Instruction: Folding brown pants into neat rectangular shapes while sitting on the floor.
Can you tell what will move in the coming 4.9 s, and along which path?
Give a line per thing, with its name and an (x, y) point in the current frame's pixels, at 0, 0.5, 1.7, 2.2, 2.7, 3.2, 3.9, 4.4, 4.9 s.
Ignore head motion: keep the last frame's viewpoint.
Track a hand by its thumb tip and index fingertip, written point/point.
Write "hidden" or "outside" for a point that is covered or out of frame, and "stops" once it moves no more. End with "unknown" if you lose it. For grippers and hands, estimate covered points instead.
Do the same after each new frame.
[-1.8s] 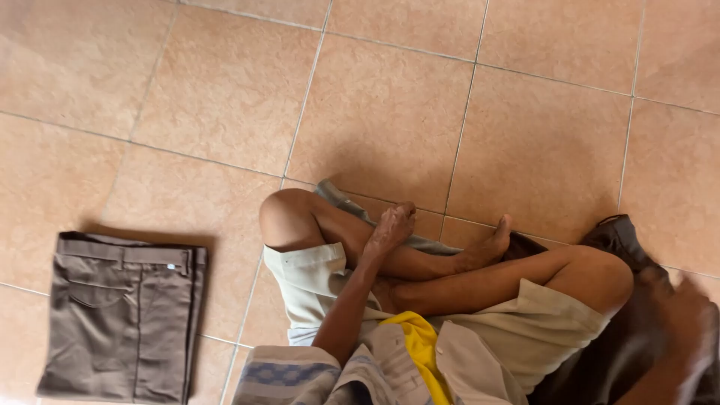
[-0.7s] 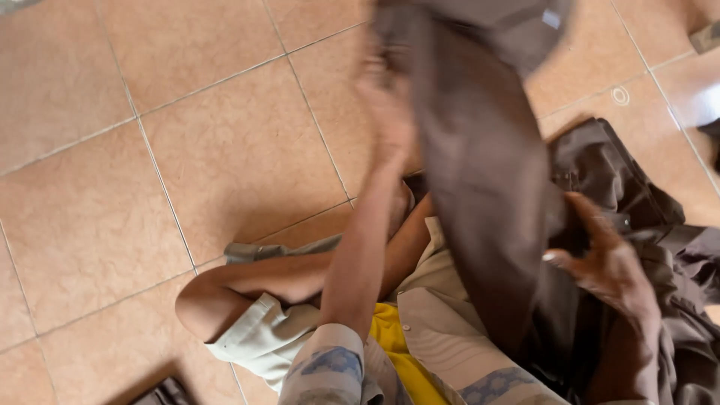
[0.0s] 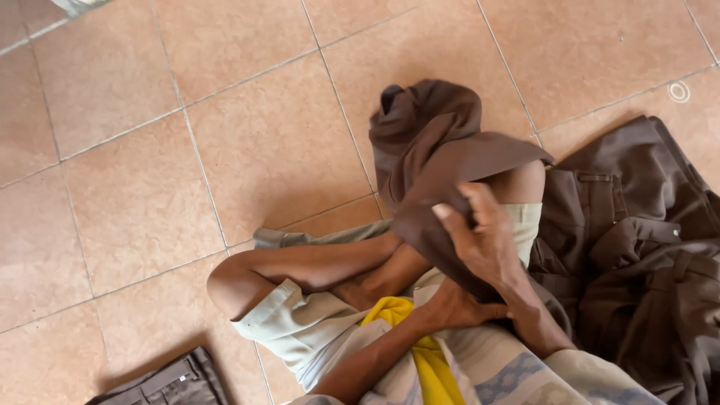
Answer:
brown pants with small white tag: (456, 180) (357, 190) (276, 142) (299, 148) (301, 161) (308, 174) (274, 191) (261, 163) (288, 185)
left hand: (510, 309)/(501, 280) (258, 202)/(263, 195) (220, 223)/(177, 198) (342, 206)/(319, 189) (373, 190)/(359, 199) (335, 213)/(328, 207) (337, 148)/(340, 147) (174, 127)/(173, 117) (386, 170)/(389, 155)
right hand: (442, 207)/(451, 187) (464, 214)/(465, 185) (378, 193)/(407, 182) (385, 140)/(403, 118) (400, 114)/(404, 111) (394, 132)/(396, 122) (399, 147)/(375, 134) (368, 209)/(358, 199) (406, 200)/(407, 184)

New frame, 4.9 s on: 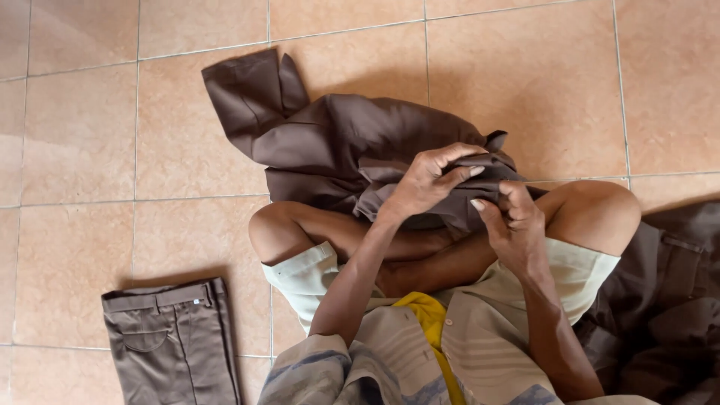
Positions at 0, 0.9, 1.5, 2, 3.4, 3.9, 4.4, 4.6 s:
brown pants with small white tag: (366, 152) (351, 156) (456, 81) outside (465, 124) (425, 97) (407, 122) (400, 127)
left hand: (478, 168)/(487, 153) (495, 128)/(492, 109) (416, 19)/(406, 33) (239, 5)/(232, 33) (252, 88)/(245, 100) (203, 40)/(195, 49) (279, 200)/(259, 191) (363, 175)/(360, 160)
right hand: (479, 205)/(486, 189) (413, 219)/(410, 207) (514, 117)/(521, 115) outside (489, 147)/(478, 141) (525, 84)/(539, 65) (391, 181)/(390, 181) (399, 194)/(393, 180)

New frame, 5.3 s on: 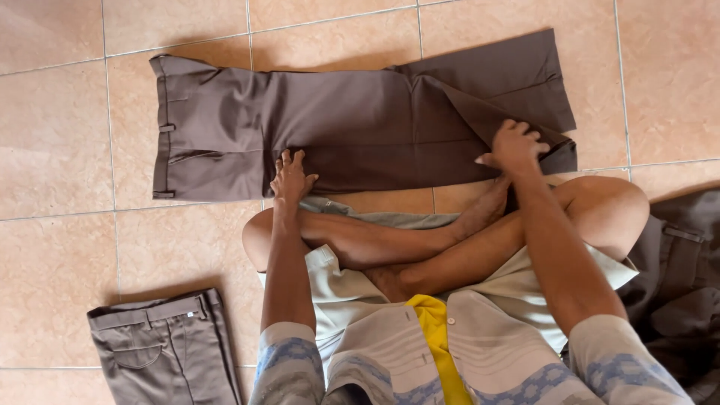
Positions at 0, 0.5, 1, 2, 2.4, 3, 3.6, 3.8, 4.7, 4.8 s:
brown pants with small white tag: (366, 129) (359, 123) (353, 129) (356, 133) (361, 128) (351, 133) (351, 126) (353, 130) (383, 118) (383, 122)
left hand: (317, 178)/(303, 155) (305, 183)/(294, 156) (306, 183)/(288, 155) (344, 163)/(334, 140) (345, 161)/(334, 140) (365, 112)/(374, 105) (386, 88)/(391, 66) (411, 114)/(397, 98) (464, 165)/(448, 138) (471, 160)/(460, 142)
right hand: (482, 161)/(514, 128) (553, 38)/(546, 38) (520, 153)/(534, 152) (549, 118)/(562, 115) (534, 108)/(555, 109) (537, 125)/(551, 124) (539, 120)/(557, 113) (552, 105)/(566, 101) (645, 50)/(662, 49) (643, 25)/(665, 26)

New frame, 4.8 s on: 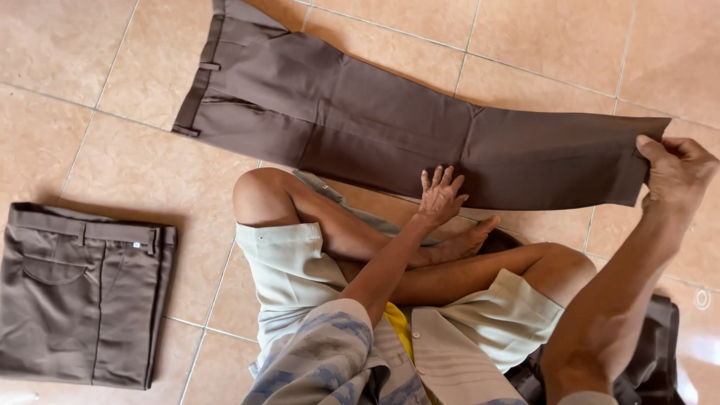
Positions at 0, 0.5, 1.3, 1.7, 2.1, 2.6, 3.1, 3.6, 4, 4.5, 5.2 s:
brown pants with small white tag: (405, 133) (333, 111) (378, 121) (386, 124) (395, 128) (391, 122) (394, 129) (404, 125) (402, 121) (477, 136) (443, 134)
left hand: (465, 196)/(462, 177) (353, 142)/(359, 146) (407, 165)/(402, 157) (399, 158)/(390, 146) (410, 162)/(402, 149) (366, 164)/(361, 139) (293, 154)/(260, 146) (273, 135)/(266, 148) (280, 93)/(265, 97) (493, 217)/(494, 194) (375, 141)/(368, 140)
right hand: (640, 136)/(655, 143) (443, 127)/(452, 125) (500, 182)/(506, 205) (505, 181)/(510, 192) (532, 185)/(528, 188) (491, 164)/(530, 149) (506, 182)/(514, 189) (411, 160)/(424, 136) (436, 127)/(438, 125) (551, 144)/(531, 145) (502, 161)/(516, 159)

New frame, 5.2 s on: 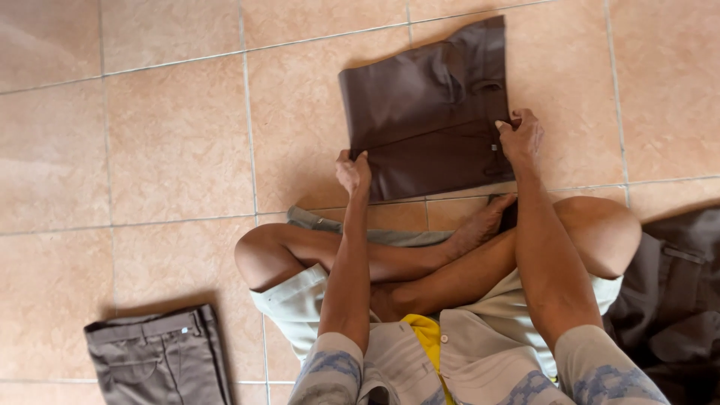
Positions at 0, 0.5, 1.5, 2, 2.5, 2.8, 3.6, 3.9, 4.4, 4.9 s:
brown pants with small white tag: (428, 118) (410, 128) (409, 128) (405, 125) (405, 129) (403, 128) (409, 134) (371, 137) (367, 140) (366, 146)
left hand: (364, 152)/(357, 154) (418, 200)/(406, 210) (376, 111)/(387, 118) (369, 90)/(368, 93) (329, 108)/(316, 115) (355, 130)/(347, 114) (395, 199)/(377, 210) (302, 181)/(301, 185) (299, 165)/(295, 166) (322, 173)/(295, 165)
right hand: (500, 121)/(516, 112) (460, 131)/(493, 109) (404, 184)/(422, 155) (402, 185)/(420, 156) (402, 186)/(420, 157) (403, 186)/(421, 156) (458, 165)/(485, 155) (403, 207)/(407, 220) (445, 155)/(458, 154) (434, 155)/(456, 131)

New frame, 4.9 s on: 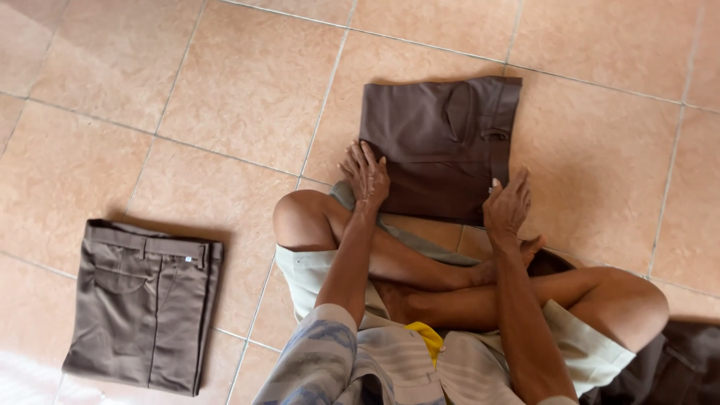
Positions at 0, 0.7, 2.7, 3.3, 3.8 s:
brown pants with small white tag: (436, 150) (450, 158) outside outside (109, 340)
left hand: (384, 159)/(363, 142) (375, 158)/(352, 144) (184, 380)/(147, 344) outside (188, 368)/(172, 382)
right hand: (496, 181)/(524, 167) (492, 192)/(514, 193) (349, 255)/(348, 229) (3, 323)/(0, 285) (397, 233)/(401, 209)

